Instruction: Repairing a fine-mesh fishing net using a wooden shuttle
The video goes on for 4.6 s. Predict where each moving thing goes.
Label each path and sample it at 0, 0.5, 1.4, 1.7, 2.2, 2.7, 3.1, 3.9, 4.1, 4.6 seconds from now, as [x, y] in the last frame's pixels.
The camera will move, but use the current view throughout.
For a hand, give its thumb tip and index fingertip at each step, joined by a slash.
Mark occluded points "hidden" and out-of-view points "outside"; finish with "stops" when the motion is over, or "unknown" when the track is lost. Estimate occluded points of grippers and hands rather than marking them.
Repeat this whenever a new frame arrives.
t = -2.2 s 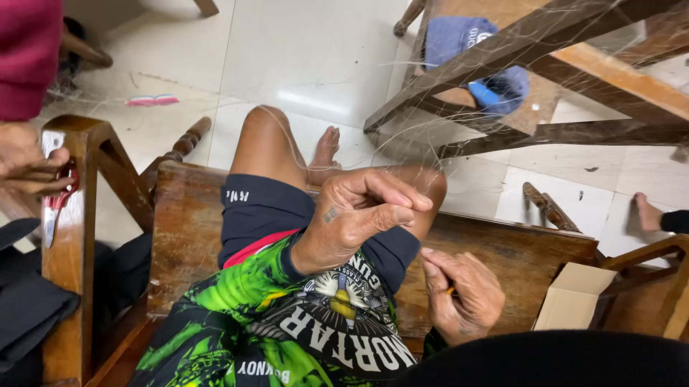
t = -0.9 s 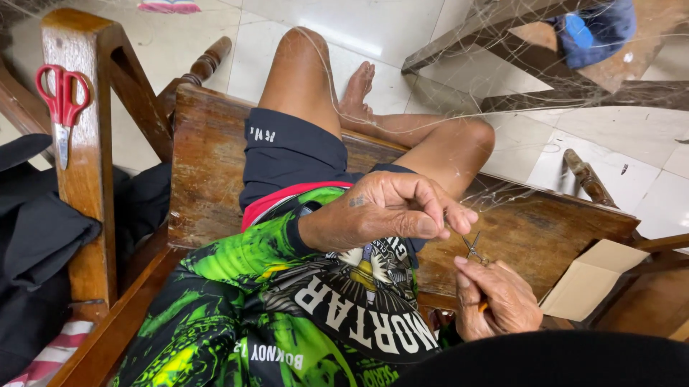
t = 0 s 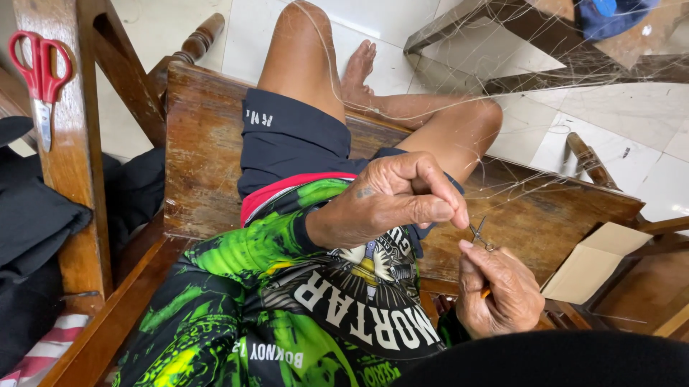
orange wooden netting shuttle: [486, 291] [481, 299] [441, 308] [454, 273] [475, 214] [477, 219] [473, 221] [472, 245] [469, 249] [479, 250]
fine-mesh fishing net: [533, 70] [537, 70] [578, 66] [584, 56] [551, 42] [544, 44] [539, 39] [570, 29] [581, 24] [562, 31]
left hand: [451, 209]/[452, 210] [452, 208]/[450, 221] [436, 210]/[460, 212] [436, 195]/[460, 203] [428, 222]/[450, 235] [444, 243]/[457, 257] [443, 248]/[453, 262] [459, 265]/[459, 261] [467, 262]/[464, 257] [461, 251]/[457, 249]
right hand: [471, 249]/[464, 245] [471, 257]/[466, 247] [422, 281]/[440, 255] [474, 268]/[464, 247] [483, 212]/[492, 219] [488, 221]/[503, 224] [484, 219]/[498, 223] [467, 250]/[487, 241] [434, 257]/[458, 255] [457, 263]/[489, 288]

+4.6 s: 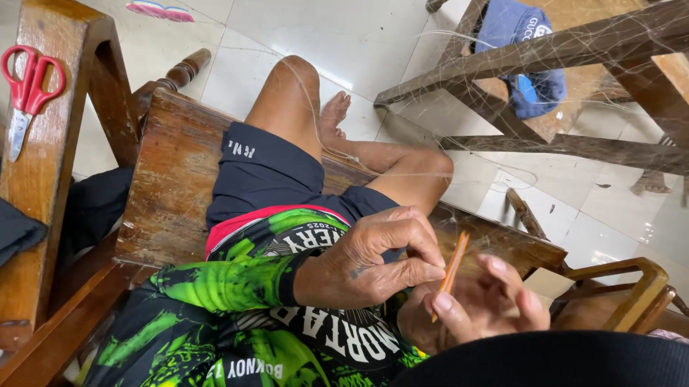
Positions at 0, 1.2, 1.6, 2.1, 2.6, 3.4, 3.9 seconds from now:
orange wooden netting shuttle: [451, 273] [433, 301] [440, 276] [450, 243] [429, 244] [371, 245] hidden
fine-mesh fishing net: [511, 108] [521, 113] [575, 109] outside [668, 78] outside outside
left hand: [441, 270]/[437, 269] [432, 236]/[439, 222] [433, 221]/[422, 227] [431, 222]/[426, 230] [426, 201]/[425, 209] [414, 214]/[405, 220] [426, 224]/[401, 226]
right hand: [433, 285]/[461, 306] [414, 285]/[414, 276] [395, 284]/[389, 274] [474, 235]/[452, 214] [456, 267]/[441, 215] outside outside

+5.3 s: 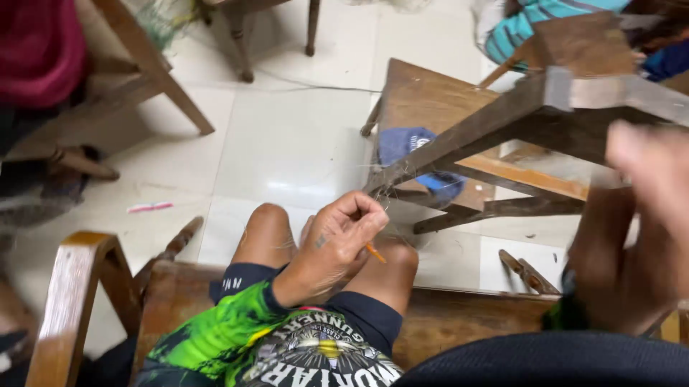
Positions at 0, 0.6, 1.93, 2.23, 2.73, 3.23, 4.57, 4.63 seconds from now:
orange wooden netting shuttle: [374, 252] [398, 326] [411, 355] [404, 356] hidden hidden [441, 374] [441, 374]
fine-mesh fishing net: [452, 145] [438, 173] [395, 184] [390, 183] [405, 183] [412, 181] [401, 186] [401, 187]
left hand: [383, 215]/[380, 225] [386, 272]/[385, 276] [360, 281]/[365, 281] [348, 272]/[353, 272] [357, 273]/[363, 270] [349, 263]/[351, 260] [341, 286]/[340, 298] [340, 287]/[341, 300]
right hand: [633, 176]/[624, 140] [387, 324]/[382, 306] [400, 360]/[402, 332] [388, 355]/[385, 339] [467, 365]/[453, 366] [450, 373]/[444, 385] [430, 381]/outside [430, 381]/outside

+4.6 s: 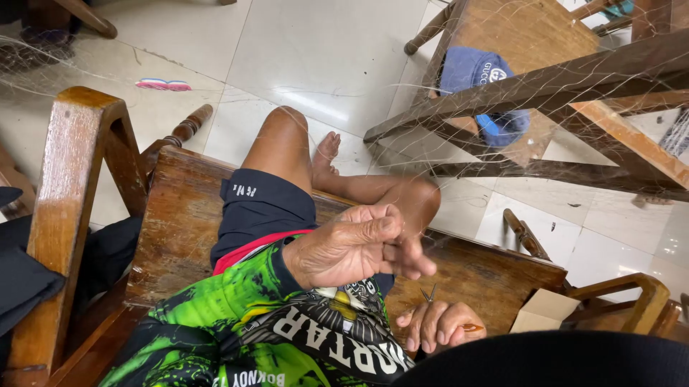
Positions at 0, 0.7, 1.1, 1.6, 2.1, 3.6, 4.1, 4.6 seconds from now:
orange wooden netting shuttle: [470, 327] [464, 245] [472, 247] [466, 252] [485, 262] [452, 235] [451, 249] [433, 240]
fine-mesh fishing net: [506, 124] [522, 121] [519, 119] [518, 120] [505, 121] [475, 122] [483, 126] [477, 123]
left hand: [395, 225]/[391, 239] [399, 241]/[390, 246] [391, 234]/[384, 242] [388, 223]/[383, 228] [387, 215]/[382, 223] [386, 228]/[379, 235] [388, 241]/[381, 248] [390, 238]/[386, 246]
right hand: [458, 331]/[444, 340] [465, 253]/[439, 217] [447, 243]/[435, 234] [436, 243]/[431, 242] [453, 257]/[450, 253] [457, 231]/[467, 236] [472, 255]/[464, 246] [465, 257]/[441, 242]

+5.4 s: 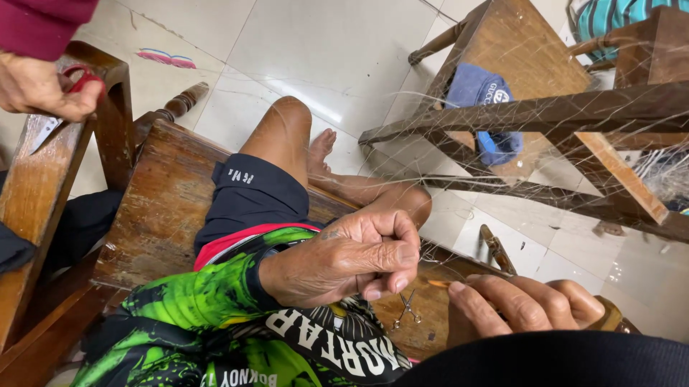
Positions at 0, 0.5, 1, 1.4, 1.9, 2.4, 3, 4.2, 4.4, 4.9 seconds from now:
orange wooden netting shuttle: [439, 284] [478, 275] [480, 292] [474, 298] [494, 312] [502, 295] [499, 296] [502, 296] [499, 295] [491, 285]
fine-mesh fishing net: [506, 140] [512, 142] [510, 147] [505, 148] [507, 156] [488, 158] [497, 159] [512, 160] [517, 159] [529, 157]
left hand: [412, 255]/[405, 262] [411, 258]/[405, 267] [410, 248]/[400, 252] [408, 243]/[399, 246] [419, 242]/[413, 247] [415, 250]/[405, 252] [417, 237]/[413, 242] [424, 295]/[439, 237] [447, 269]/[469, 242] [456, 250]/[445, 248]
right hand: [465, 280]/[454, 276] [450, 280]/[440, 246] [451, 269]/[446, 266] [449, 270]/[442, 272] [469, 308]/[460, 307] [482, 290]/[473, 291] [481, 292]/[466, 293] [482, 291]/[466, 294] [476, 288]/[462, 289] [469, 277]/[462, 275]

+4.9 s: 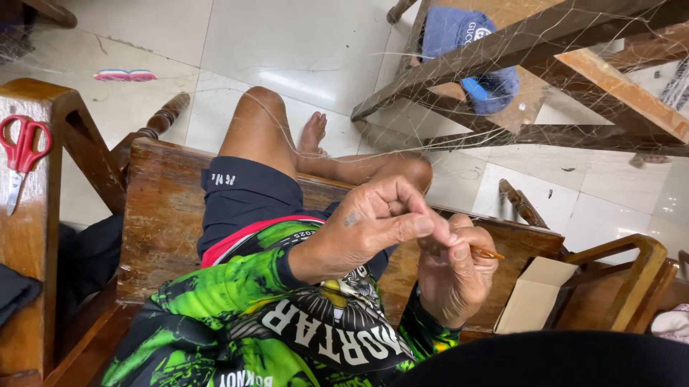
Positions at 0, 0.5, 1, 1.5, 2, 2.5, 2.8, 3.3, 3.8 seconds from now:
orange wooden netting shuttle: [483, 253] [484, 235] [465, 226] hidden hidden hidden [472, 207] [473, 214] [466, 257]
fine-mesh fishing net: [501, 102] [499, 99] [488, 101] [485, 79] [473, 83] [471, 77] [493, 80] [492, 80] [490, 93]
left hand: [430, 223]/[421, 223] [398, 194]/[396, 209] [378, 195]/[376, 204] [369, 174]/[369, 176] [356, 153]/[396, 149] [379, 177]/[412, 192] [383, 191]/[419, 202] [368, 187]/[403, 191] [399, 221]/[421, 221]
right hand: [459, 247]/[451, 246] [456, 237]/[450, 237] [440, 232]/[434, 231] [447, 298]/[422, 306] [485, 308]/[478, 296] [497, 270]/[467, 262] [466, 216]/[436, 179] [438, 207]/[432, 208] [437, 244]/[433, 243]

